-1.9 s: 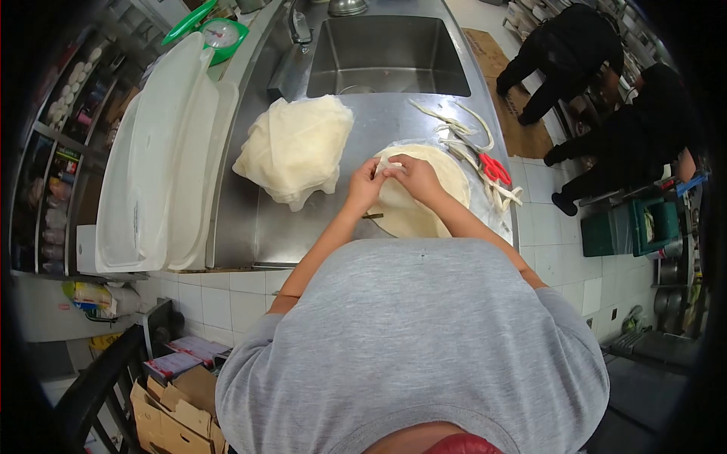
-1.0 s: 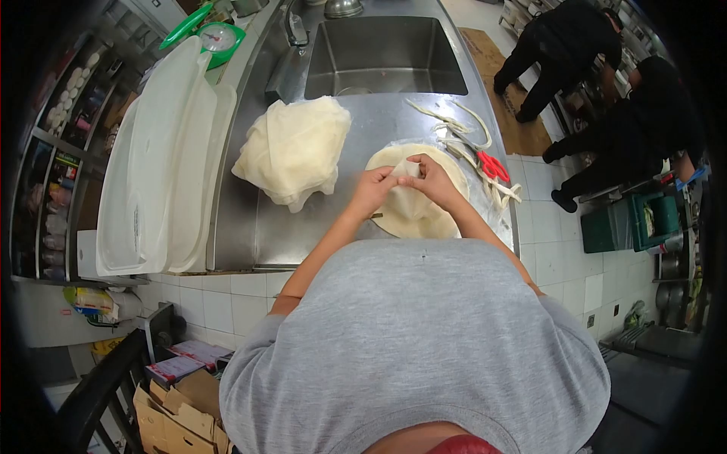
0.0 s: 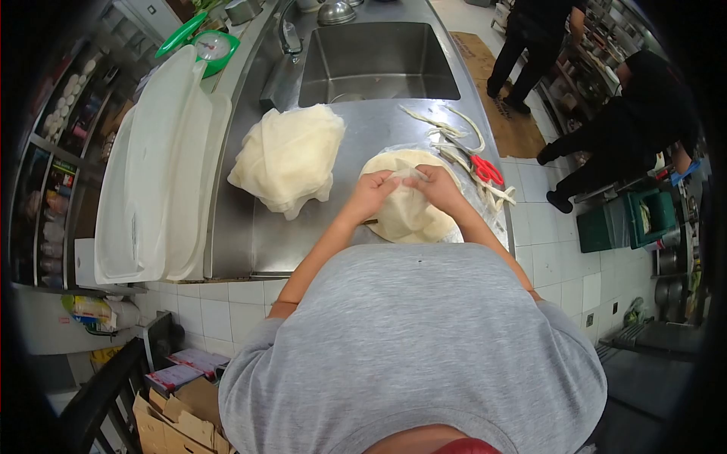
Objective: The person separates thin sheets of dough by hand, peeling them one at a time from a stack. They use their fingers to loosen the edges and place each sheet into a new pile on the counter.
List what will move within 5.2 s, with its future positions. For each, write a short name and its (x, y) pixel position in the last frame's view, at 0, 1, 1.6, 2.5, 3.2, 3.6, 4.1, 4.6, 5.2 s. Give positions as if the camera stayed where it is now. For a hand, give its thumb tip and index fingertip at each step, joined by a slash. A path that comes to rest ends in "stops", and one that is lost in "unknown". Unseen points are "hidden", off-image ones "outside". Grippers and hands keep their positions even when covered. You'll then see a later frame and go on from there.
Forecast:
thin translucent dough sheet: (404, 195) (399, 195) (403, 196) (402, 195) (395, 203) (394, 206) (396, 201) stops
bunch of stuck-together dough sheets: (403, 204) (398, 209) (402, 207) (402, 209) (395, 215) stops
left hand: (397, 181)/(404, 181) (396, 175)/(394, 177) (393, 171)/(399, 171) (403, 172)/(400, 171) (396, 186)/(390, 182) (395, 186)/(385, 190) (400, 177)/(394, 179) (390, 182)/(386, 177) (387, 187)/(387, 175)
right hand: (406, 181)/(409, 180) (401, 180)/(405, 166) (410, 169)/(408, 172) (399, 173)/(401, 168) (397, 180)/(396, 175) (400, 179)/(405, 183) (399, 173)/(404, 172) (403, 175)/(409, 170) (401, 182)/(395, 177)

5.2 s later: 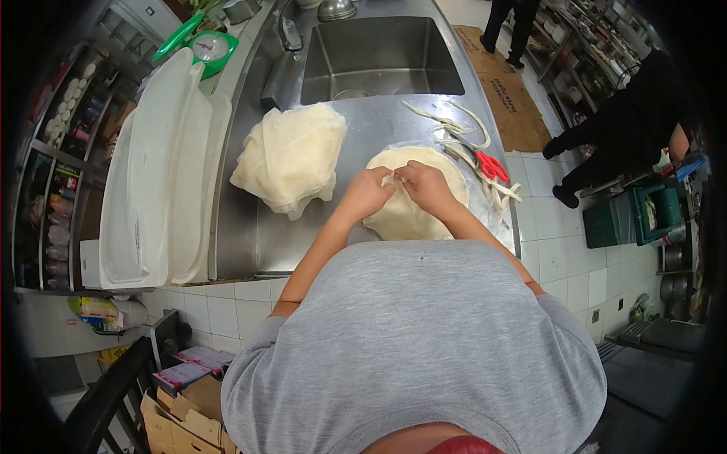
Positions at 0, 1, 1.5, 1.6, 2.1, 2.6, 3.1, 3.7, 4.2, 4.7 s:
thin translucent dough sheet: (398, 199) (401, 195) (398, 202) (398, 203) (397, 206) (400, 199) (402, 195) (409, 180) (409, 162) (413, 171)
bunch of stuck-together dough sheets: (398, 211) (401, 211) (399, 214) (399, 214) (398, 216) (400, 211) (402, 208) (405, 191) (406, 170) (405, 180)
left hand: (390, 186)/(391, 173) (399, 178)/(396, 171) (395, 181)/(391, 175) (395, 183)/(391, 177) (396, 185)/(391, 182) (398, 175)/(395, 174) (397, 170)/(398, 172) (402, 170)/(403, 164) (408, 173)/(406, 166) (386, 161)/(382, 160)
right hand: (405, 181)/(399, 176) (400, 176)/(404, 170) (402, 182)/(401, 180) (403, 181)/(402, 179) (402, 183)/(404, 183) (406, 175)/(409, 175) (404, 171)/(406, 175) (425, 152)/(427, 154) (418, 162)/(419, 168) (430, 159)/(428, 163)

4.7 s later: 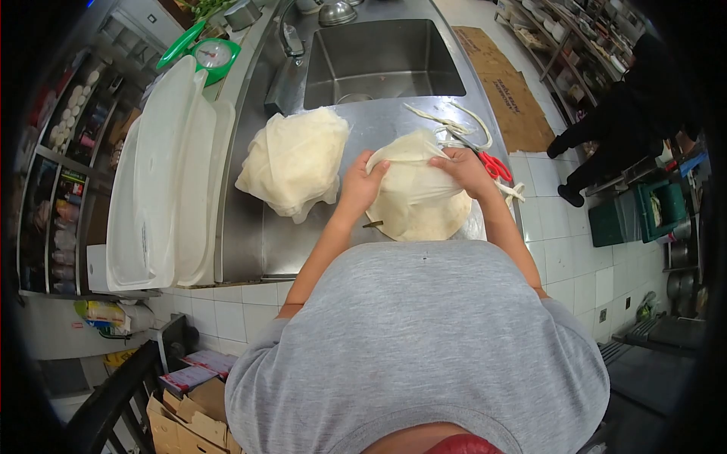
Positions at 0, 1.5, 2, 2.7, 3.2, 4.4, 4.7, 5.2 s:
thin translucent dough sheet: (415, 173) (430, 184) (424, 184) (428, 181) (433, 188) (429, 163) (431, 151) (380, 149)
bunch of stuck-together dough sheets: (407, 182) (404, 186) (407, 184) (408, 192) (404, 199) (408, 209) (417, 204) (413, 211)
left hand: (387, 163)/(383, 163) (400, 178)/(393, 163) (398, 169)/(395, 162) (390, 167)/(393, 160) (396, 172)/(405, 165) (423, 191)/(425, 190) (422, 176)/(412, 163) (346, 137)/(345, 129)
right hand: (431, 160)/(430, 164) (427, 167)/(421, 166) (435, 161)/(426, 162) (445, 164)/(438, 157) (450, 157)/(444, 152) (432, 152)/(433, 138) (420, 137)/(420, 127) (403, 132)/(403, 129)

